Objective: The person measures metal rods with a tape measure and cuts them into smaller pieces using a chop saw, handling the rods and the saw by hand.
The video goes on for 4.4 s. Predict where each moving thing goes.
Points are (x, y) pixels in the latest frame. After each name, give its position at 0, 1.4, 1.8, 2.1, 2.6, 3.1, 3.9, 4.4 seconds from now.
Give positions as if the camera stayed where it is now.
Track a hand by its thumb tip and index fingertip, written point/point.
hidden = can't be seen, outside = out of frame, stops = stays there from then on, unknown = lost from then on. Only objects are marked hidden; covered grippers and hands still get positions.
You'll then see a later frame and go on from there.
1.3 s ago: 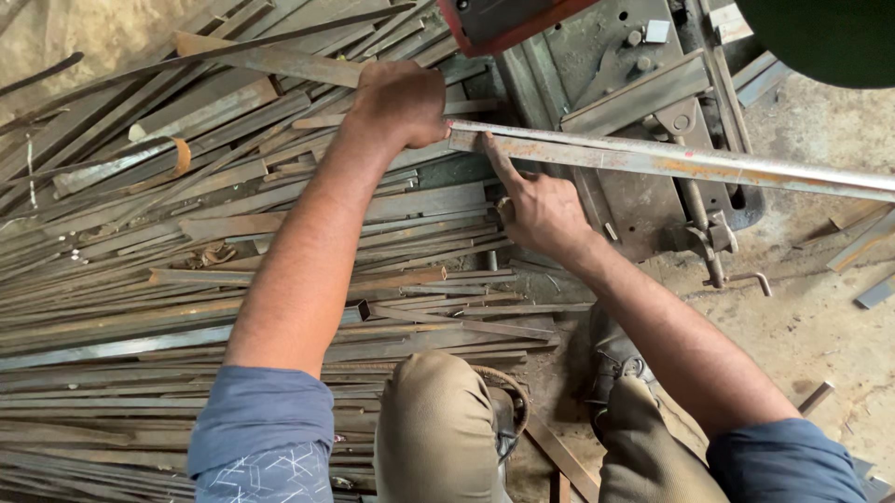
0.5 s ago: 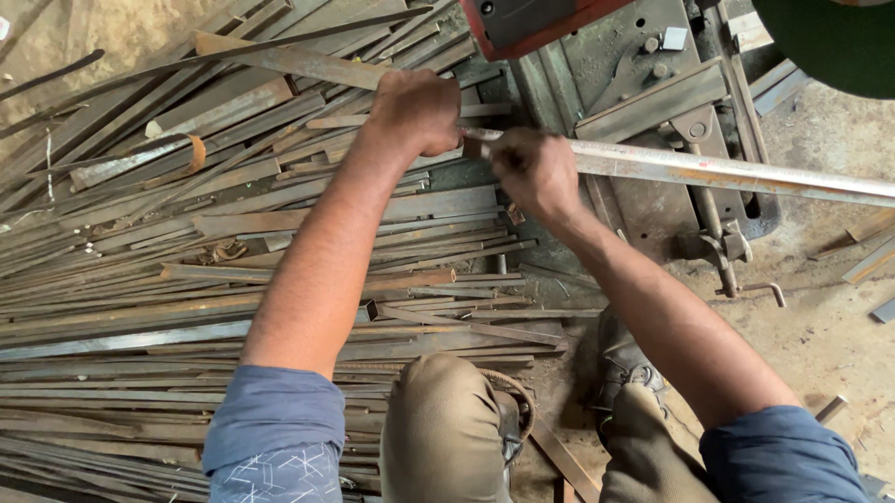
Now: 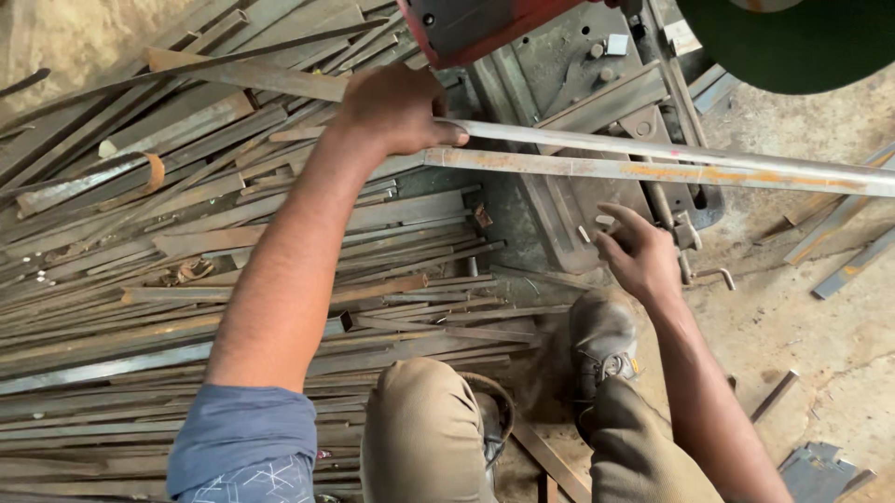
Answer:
rusty flat steel bar: (657, 172) (673, 175) (723, 164) (753, 156) (546, 130) (455, 147) (447, 139) (443, 139)
white tape measure: (420, 123) (408, 132) (450, 187) (496, 247) stops
red chop saw: (503, 25) (503, 25) (503, 25) (503, 25) hidden hidden (741, 20) (743, 27)
small white chalk piece: (604, 219) (608, 163) (622, 220) (630, 230) stops
left hand: (461, 144)/(430, 125) (418, 136)/(417, 132) (545, 206)/(519, 142) (603, 172)/(598, 131) (396, 196)/(375, 173) (339, 218)/(322, 208) (361, 199)/(349, 191) (365, 197)/(352, 192)
right hand: (598, 238)/(601, 209) (581, 152)/(576, 142) (629, 195)/(626, 165) outside unknown

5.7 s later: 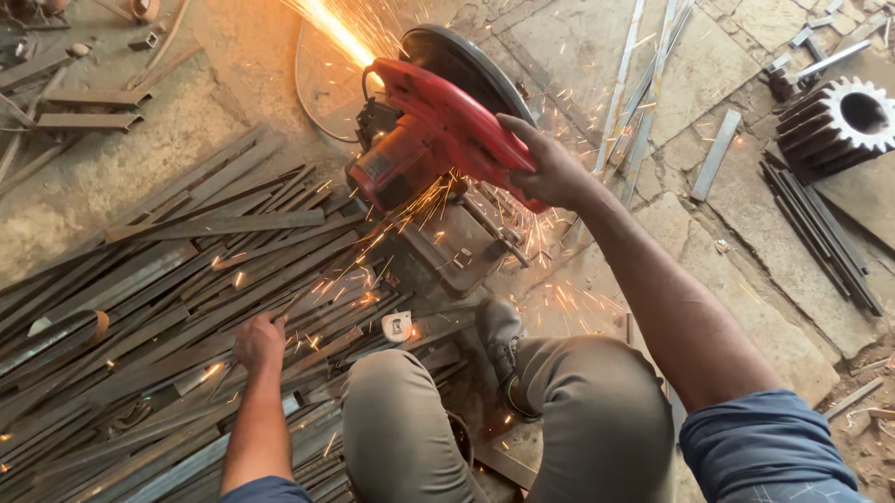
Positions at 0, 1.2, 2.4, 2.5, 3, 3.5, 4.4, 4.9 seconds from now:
rusty flat steel bar: (343, 272) (365, 244) (366, 247) (364, 246) (352, 264) (341, 258) (364, 243) (391, 236)
red chop saw: (441, 126) (425, 137) (430, 145) (431, 146) (432, 149) (429, 156) (521, 170) (477, 173)
left hand: (285, 317)/(274, 318) (342, 271)/(331, 277) (345, 271)/(334, 274) (345, 270)/(334, 274) (316, 311)/(303, 301) (296, 305)/(286, 304) (308, 293)/(289, 289) (351, 281)/(334, 276)
right hand: (511, 177)/(503, 115) (474, 136)/(472, 107) (487, 161)/(475, 85) (486, 162)/(472, 85) (493, 170)/(499, 96) (491, 184)/(493, 109) (470, 198)/(466, 166) unknown

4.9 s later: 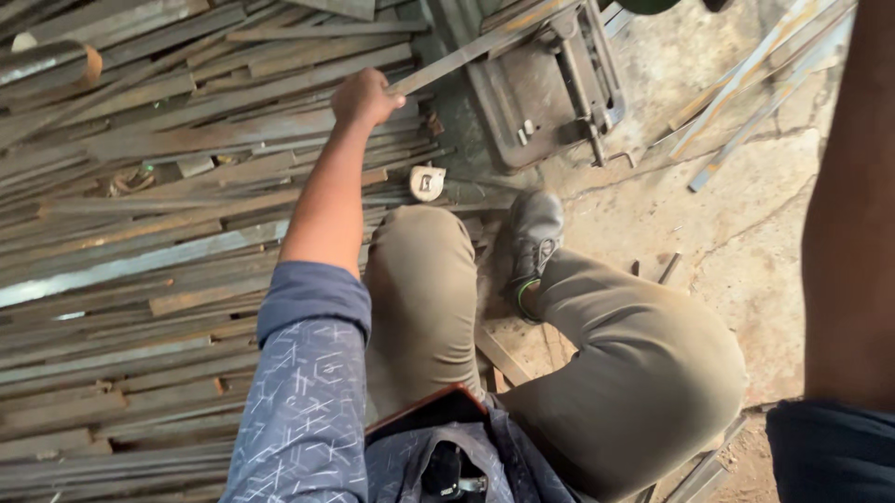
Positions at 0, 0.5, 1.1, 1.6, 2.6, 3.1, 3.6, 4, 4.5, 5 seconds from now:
rusty flat steel bar: (461, 57) (460, 41) (434, 48) (436, 59) (428, 66) (513, 23) (522, 25) (523, 26) (511, 28) hidden
left hand: (401, 101)/(383, 89) (402, 84)/(390, 83) (407, 87)/(395, 86) (397, 74)/(393, 84) (401, 90)/(388, 82) (471, 55)/(457, 44) (484, 23)/(477, 29) (486, 29)/(478, 25) (480, 12)/outside (492, 13)/outside

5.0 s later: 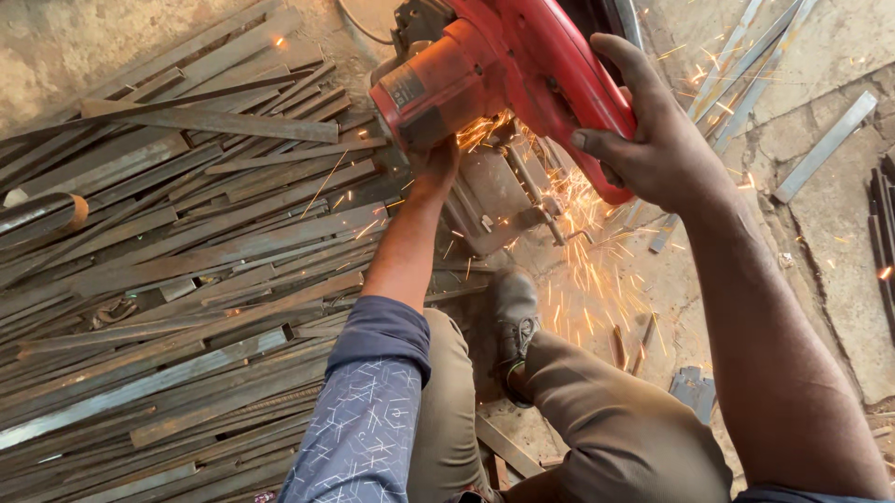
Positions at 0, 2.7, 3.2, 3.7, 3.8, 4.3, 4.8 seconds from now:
rusty flat steel bar: hidden (484, 158) (475, 136) (479, 134) (482, 136) stops
red chop saw: (503, 81) (541, 104) (516, 95) (484, 84) (488, 88) (498, 92) (503, 90)
left hand: (449, 127)/(444, 112) (465, 188)/(463, 180) (446, 145)/(446, 133) (421, 127)/(426, 108) (425, 125)/(434, 103) (457, 126)/(452, 107) (425, 131)/(427, 112)
right hand: (574, 143)/(597, 41) (631, 133)/(612, 135) unknown

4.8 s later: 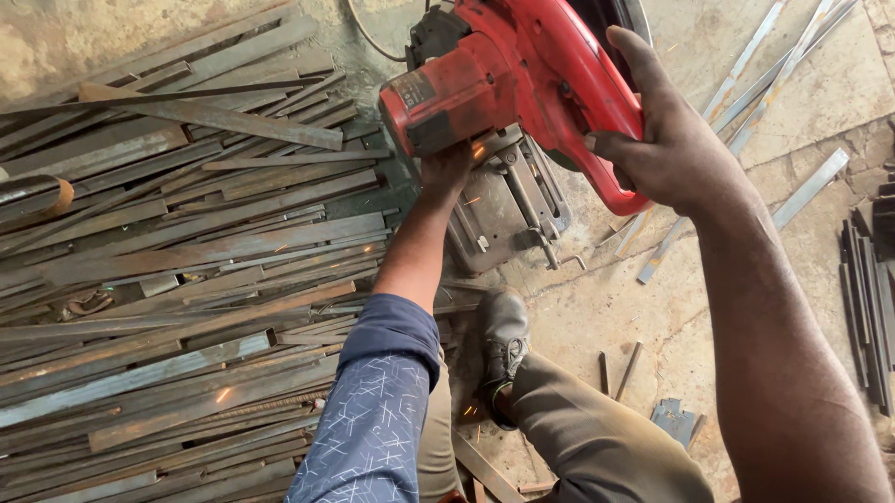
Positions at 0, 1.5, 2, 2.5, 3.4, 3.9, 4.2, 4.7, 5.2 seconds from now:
rusty flat steel bar: (485, 144) hidden hidden (501, 146) (585, 154) hidden hidden hidden hidden
red chop saw: (515, 84) (546, 86) (538, 103) (551, 81) (472, 24) stops
blue-grey flat steel bar with rust spots: hidden hidden hidden hidden (695, 160) (694, 153) (680, 142) (569, 161) (505, 245)
small white chalk piece: (482, 242) (482, 242) (482, 242) (482, 242) (482, 242) (482, 242) (482, 242) (468, 254) hidden
left hand: (425, 130)/(429, 112) (474, 134)/(470, 129) (479, 138)/(476, 136) (476, 149)/(467, 149) (546, 182)/(543, 192) (500, 220)/(497, 223) (540, 216)/(521, 198) (409, 245)/(395, 235) (334, 321)/(316, 300)
right hand: (593, 145)/(619, 28) (605, 179)/(641, 71) (615, 196)/(651, 98) (639, 138)/(661, 52) (600, 162)/(616, 148) (641, 226)/(670, 216) (598, 221)/(594, 222) (479, 256)/(479, 239) (490, 249)/(485, 235)

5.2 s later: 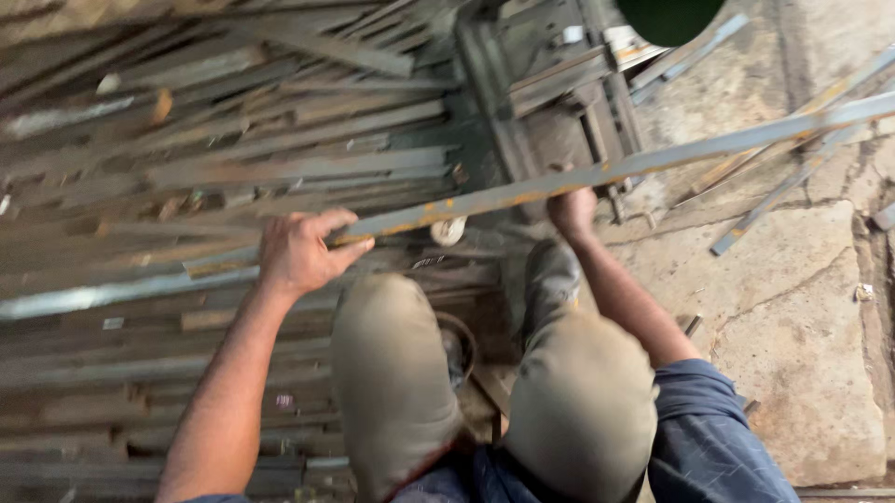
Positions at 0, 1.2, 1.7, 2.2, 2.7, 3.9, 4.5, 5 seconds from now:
white tape measure: (447, 229) (447, 229) (461, 204) (451, 195) (466, 191) (448, 155) (446, 159) (446, 162)
blue-grey flat steel bar with rust spots: (559, 184) (473, 169) (482, 158) (482, 158) (482, 158) (504, 149) stops
small white chalk piece: hidden hidden hidden hidden hidden (636, 138) (653, 130) hidden
left hand: (369, 248)/(353, 224) (368, 206)/(359, 192) (477, 217)/(475, 197) (459, 196)/(459, 188) (492, 194)/(490, 159) (463, 148)/(455, 147) (467, 157)/(452, 151) (464, 161)/(451, 155)
right hand: (557, 184)/(553, 167) (555, 310)/(548, 305) (569, 324)/(557, 330) (534, 235)/(528, 235) (543, 177)/(543, 158) (639, 123)/(640, 115) (635, 110)/(633, 107) (657, 133)/(653, 143)

